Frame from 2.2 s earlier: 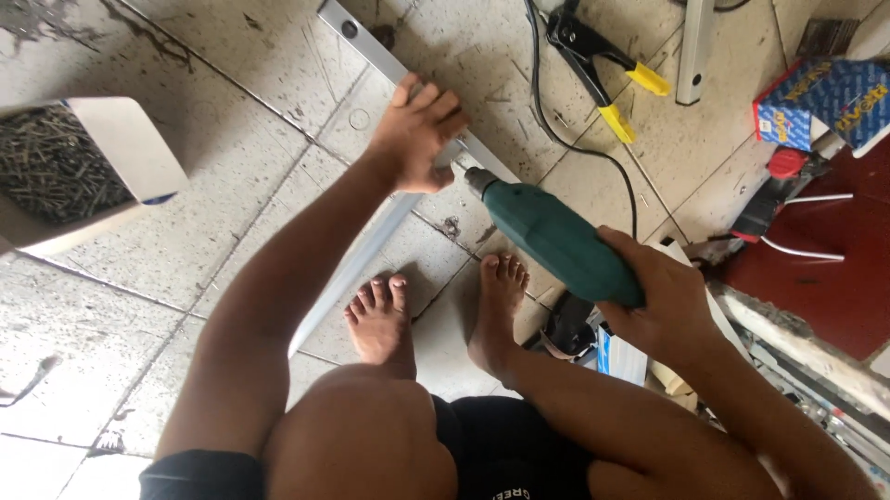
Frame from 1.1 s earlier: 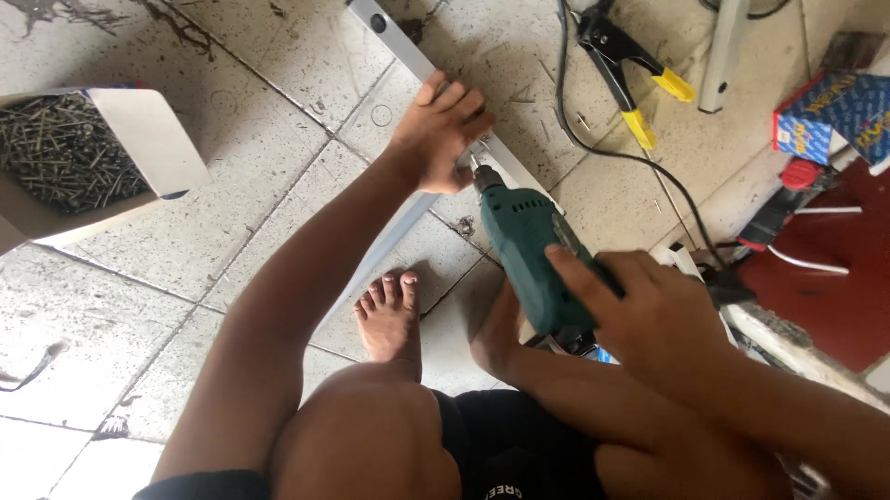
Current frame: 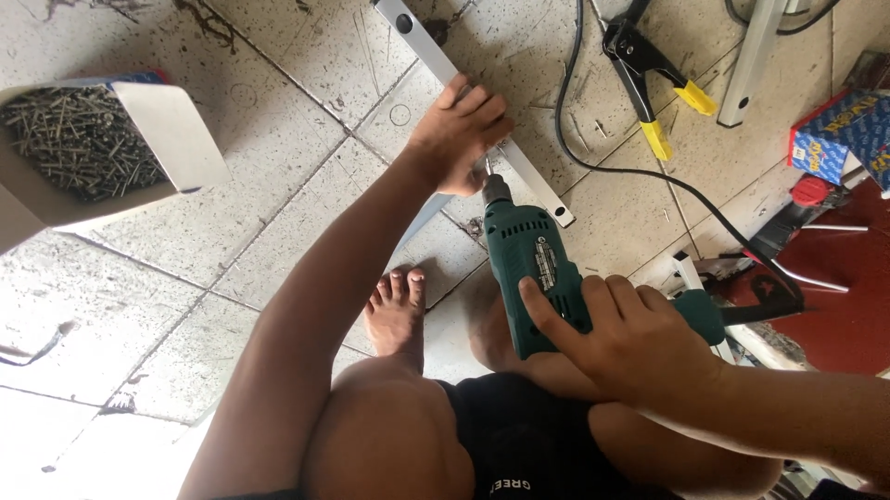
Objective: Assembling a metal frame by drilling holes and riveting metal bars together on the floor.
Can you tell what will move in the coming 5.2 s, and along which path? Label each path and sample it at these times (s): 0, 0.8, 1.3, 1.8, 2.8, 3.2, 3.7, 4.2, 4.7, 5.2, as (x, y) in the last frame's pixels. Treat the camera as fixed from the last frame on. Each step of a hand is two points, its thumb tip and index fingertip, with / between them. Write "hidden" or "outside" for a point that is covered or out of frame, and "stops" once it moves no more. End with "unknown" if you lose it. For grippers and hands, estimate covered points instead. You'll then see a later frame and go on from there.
green electric drill: (540, 275) (532, 274) (533, 264) (566, 276) (673, 238) stops
black hand riveter with yellow grips: (644, 69) (644, 69) (644, 69) (644, 69) (644, 69) (634, 60) (769, 77) (673, 240) (573, 271) (568, 266)
left hand: (484, 170)/(504, 124) (478, 166)/(507, 117) (477, 165)/(506, 119) (485, 163)/(508, 110) (30, 109)/outside (48, 117)/(19, 94) (32, 76)/(25, 72) (162, 149)/(159, 149) (475, 264)/(496, 265) (466, 263)/(496, 258)
right hand: (575, 322)/(531, 280) (571, 313)/(523, 278) (565, 306)/(523, 267) (630, 331)/(583, 265) (671, 226)/(696, 223) (630, 98)/(653, 39) (764, 114)/(775, 82) (643, 251)/(659, 239) (566, 274)/(582, 275) (566, 267)/(579, 269)

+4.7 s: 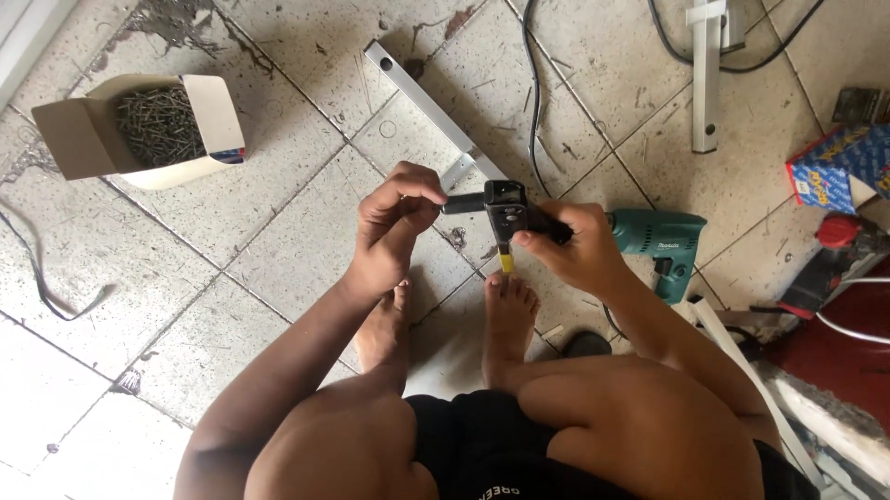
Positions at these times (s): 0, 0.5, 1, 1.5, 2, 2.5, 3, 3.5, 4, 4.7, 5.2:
black hand riveter with yellow grips: (512, 215) (512, 219) (501, 232) (538, 228) (501, 226) (503, 216) (513, 222) (514, 234) (525, 249) (517, 240) (519, 248)
small metal rivet: (439, 206) (435, 209) (469, 201) (492, 194) hidden hidden hidden hidden hidden hidden hidden
left hand: (433, 208)/(446, 201) (428, 211)/(448, 201) (431, 203)/(457, 185) (470, 190)/(472, 141) (476, 205)/(495, 166) (481, 209)/(490, 167) (511, 192)/(505, 222) (488, 186)/(527, 218) (501, 193)/(522, 218) (484, 191)/(515, 217) (485, 186)/(512, 207)
right hand: (514, 231)/(534, 241) (519, 233)/(534, 241) (505, 256)/(514, 250) (517, 257)/(534, 238) (518, 259)/(518, 219) (521, 240)/(522, 214) (521, 247)/(521, 215) (522, 277)/(539, 284) (527, 300)/(544, 287) (523, 300)/(540, 282) (520, 302)/(545, 276)

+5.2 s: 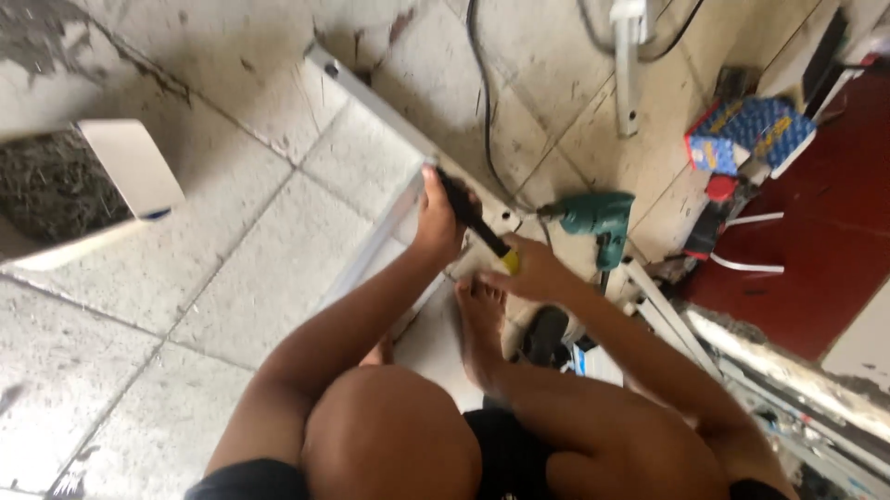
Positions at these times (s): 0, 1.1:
black hand riveter with yellow grips: (476, 222) (600, 69)
T-shaped metal bar frame: (430, 157) (433, 135)
left hand: (424, 157)/(455, 174) (381, 260)/(356, 231)
right hand: (485, 277)/(501, 241) (609, 124)/(624, 129)

